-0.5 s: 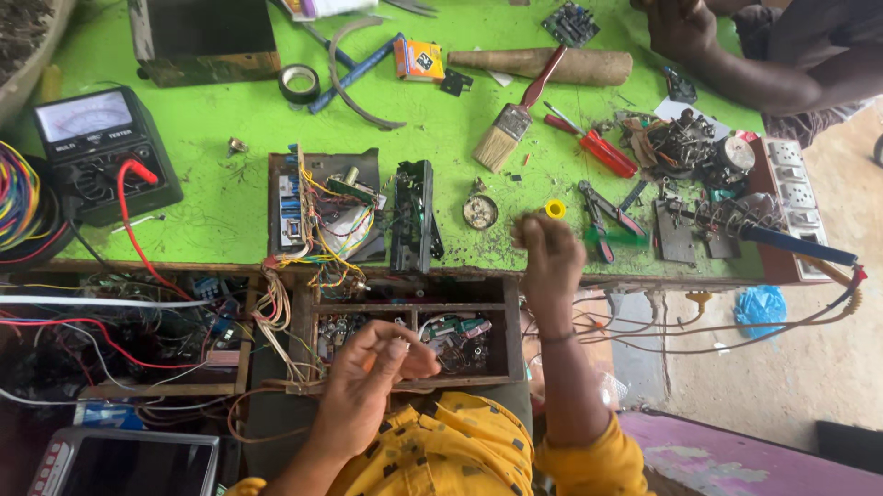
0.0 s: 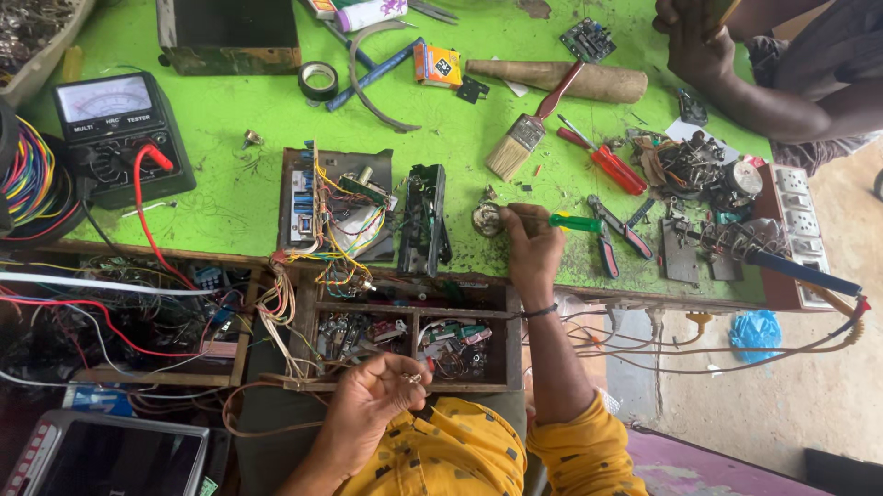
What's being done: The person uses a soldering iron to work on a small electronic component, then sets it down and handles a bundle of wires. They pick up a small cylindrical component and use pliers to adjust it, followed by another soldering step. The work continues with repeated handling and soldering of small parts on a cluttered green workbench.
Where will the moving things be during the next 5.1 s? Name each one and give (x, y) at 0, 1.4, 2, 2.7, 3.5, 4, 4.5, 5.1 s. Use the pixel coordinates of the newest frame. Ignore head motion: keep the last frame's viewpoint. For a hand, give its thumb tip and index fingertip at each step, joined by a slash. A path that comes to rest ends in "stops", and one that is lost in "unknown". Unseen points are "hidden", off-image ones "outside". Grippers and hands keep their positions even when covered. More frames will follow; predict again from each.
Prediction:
green-handled screwdriver: (552, 220) (565, 316) (548, 322) (552, 314) (563, 179) stops
small metal electronic component: (411, 379) (440, 315) (432, 327) (427, 327) (364, 351) (374, 346) (374, 355) (373, 355)
yellow solder spool: (559, 223) (559, 223) (559, 223) (559, 223) (542, 230) (532, 235) (523, 240) (520, 239)
left hand: (418, 387)/(420, 371) (442, 332)/(438, 304) (435, 346)/(428, 316) (431, 345)/(423, 319) (370, 368)/(360, 341) (379, 362)/(373, 337) (378, 373)/(372, 346) (376, 370)/(373, 344)
right hand: (506, 214)/(511, 209) (512, 317)/(517, 307) (492, 326)/(496, 315) (509, 315)/(508, 304) (541, 232)/(560, 203) (525, 238)/(535, 226) (520, 255)/(525, 231) (518, 255)/(525, 252)

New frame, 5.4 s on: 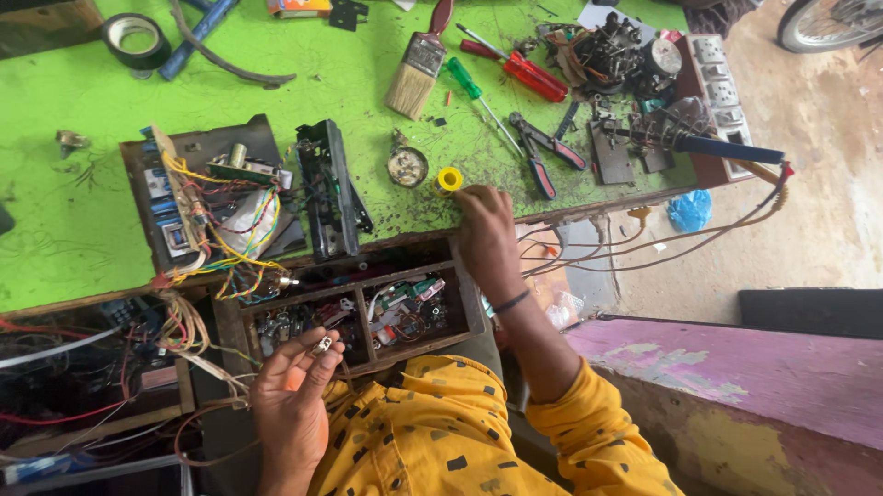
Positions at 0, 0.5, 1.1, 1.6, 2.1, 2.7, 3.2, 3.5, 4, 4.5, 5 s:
small metal electronic component: (323, 344) (342, 347) (354, 346) (350, 348) (351, 346) (352, 347) (359, 341) (356, 338) (361, 341) stops
blue-handled soldering iron: (693, 143) (691, 145) (565, 241) (552, 232) (548, 230) (549, 227) (553, 230) (507, 310) (482, 307) (479, 308) (474, 311)
left hand: (331, 358)/(320, 335) (350, 363)/(340, 341) (359, 363)/(352, 341) (352, 363)/(345, 342) (353, 361)/(346, 341) (355, 364)/(345, 341) (358, 357)/(349, 332) (362, 352)/(350, 332) (361, 358)/(350, 336) stops
right hand: (467, 210)/(456, 201) (736, 127)/(759, 126) (596, 245)/(598, 239) (577, 230)/(579, 226) (578, 229)/(580, 226) (579, 225)/(581, 222) (596, 230)/(597, 229) (575, 294)/(569, 295) (543, 300)/(541, 300) stops

